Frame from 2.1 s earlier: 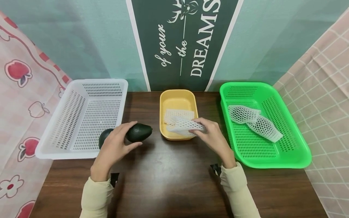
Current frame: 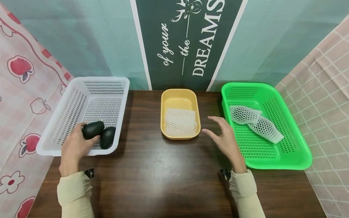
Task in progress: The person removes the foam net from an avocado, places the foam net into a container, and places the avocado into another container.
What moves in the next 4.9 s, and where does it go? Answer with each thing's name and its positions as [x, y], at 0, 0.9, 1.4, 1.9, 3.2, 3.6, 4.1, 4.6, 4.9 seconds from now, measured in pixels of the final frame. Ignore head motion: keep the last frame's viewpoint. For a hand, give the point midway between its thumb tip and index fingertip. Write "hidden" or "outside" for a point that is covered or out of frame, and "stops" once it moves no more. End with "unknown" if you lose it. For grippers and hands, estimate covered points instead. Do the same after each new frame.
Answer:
left hand: [92, 131] [91, 129] [105, 128] [118, 127] [123, 129] stops
right hand: [210, 125] [218, 125] [220, 126] [224, 126] [255, 124] [259, 115] [250, 102] [243, 104] [239, 106]

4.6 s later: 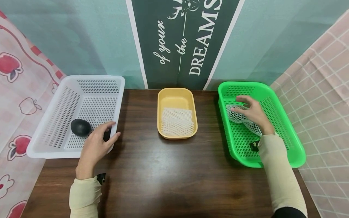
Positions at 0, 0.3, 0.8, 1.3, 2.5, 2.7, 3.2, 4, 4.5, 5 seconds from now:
dark green avocado: [238, 114] [237, 113] [237, 111] [238, 111] [240, 106] [239, 107] [234, 108] [214, 124] [198, 142] [183, 153]
white foam net: [239, 114] [237, 113] [237, 111] [238, 111] [239, 106] [238, 107] [232, 108] [212, 124] [196, 142] [182, 153]
right hand: [239, 103] [236, 106] [237, 110] [240, 112] [242, 107] [241, 107] [237, 108] [217, 125] [201, 142] [186, 155]

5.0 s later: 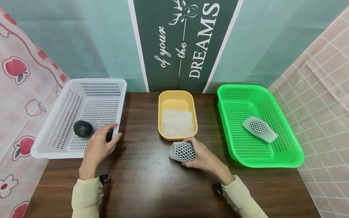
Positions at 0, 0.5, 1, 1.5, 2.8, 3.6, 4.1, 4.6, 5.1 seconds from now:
dark green avocado: [184, 152] [180, 156] [181, 156] [182, 157] [179, 157] [172, 156] [163, 147] [143, 136] [124, 130]
white foam net: [183, 152] [180, 156] [181, 156] [182, 156] [185, 157] [185, 153] [189, 141] [187, 124] [183, 112]
left hand: [120, 130] [120, 130] [124, 130] [142, 135] [182, 159] [179, 158] [167, 149] [147, 139] [126, 132]
right hand: [187, 154] [183, 159] [184, 160] [188, 161] [189, 162] [192, 156] [198, 143] [196, 126] [191, 113]

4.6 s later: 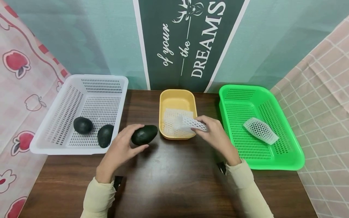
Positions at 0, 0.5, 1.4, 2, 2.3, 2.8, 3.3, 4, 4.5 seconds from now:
dark green avocado: [145, 134] [125, 128] [92, 125] [92, 127] [90, 128] [90, 128] [89, 129] [91, 130] [87, 135]
white foam net: [189, 124] [185, 111] [180, 107] [177, 110] [179, 110] [178, 103] stops
left hand: [148, 138] [127, 130] [91, 127] [90, 129] [89, 130] [87, 132] [87, 134] [94, 125] [113, 126]
right hand: [198, 126] [193, 113] [186, 108] [185, 109] [190, 109] [196, 112] [203, 117] [205, 125] [206, 127]

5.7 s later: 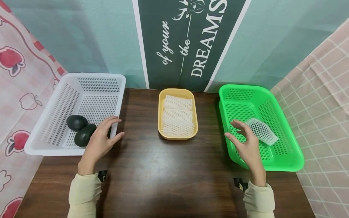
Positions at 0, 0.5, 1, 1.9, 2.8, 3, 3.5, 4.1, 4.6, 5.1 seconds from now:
dark green avocado: [261, 131] [261, 131] [261, 131] [261, 131] [258, 127] [257, 128] [253, 119] [249, 114] [246, 114] [233, 118]
white foam net: [261, 131] [261, 131] [261, 131] [261, 131] [259, 128] [257, 128] [252, 119] [248, 113] [244, 113] [231, 118]
right hand: [235, 129] [252, 130] [265, 123] [266, 108] [260, 121] [259, 126] [255, 120] [252, 114] [247, 114] [234, 118]

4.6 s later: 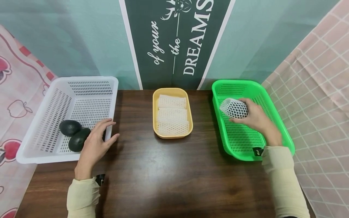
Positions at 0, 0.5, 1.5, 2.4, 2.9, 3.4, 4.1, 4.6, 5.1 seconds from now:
dark green avocado: [237, 110] [224, 115] [204, 134] [177, 151] [175, 154] [176, 154] [175, 154] [172, 154] [170, 154]
white foam net: [235, 109] [222, 114] [202, 133] [176, 151] [174, 154] [176, 154] stops
left hand: [118, 130] [117, 130] [116, 130] [135, 138] [155, 147] [167, 153] [171, 154] stops
right hand: [239, 110] [227, 114] [205, 134] [180, 153] [177, 155] [181, 155] [186, 157] stops

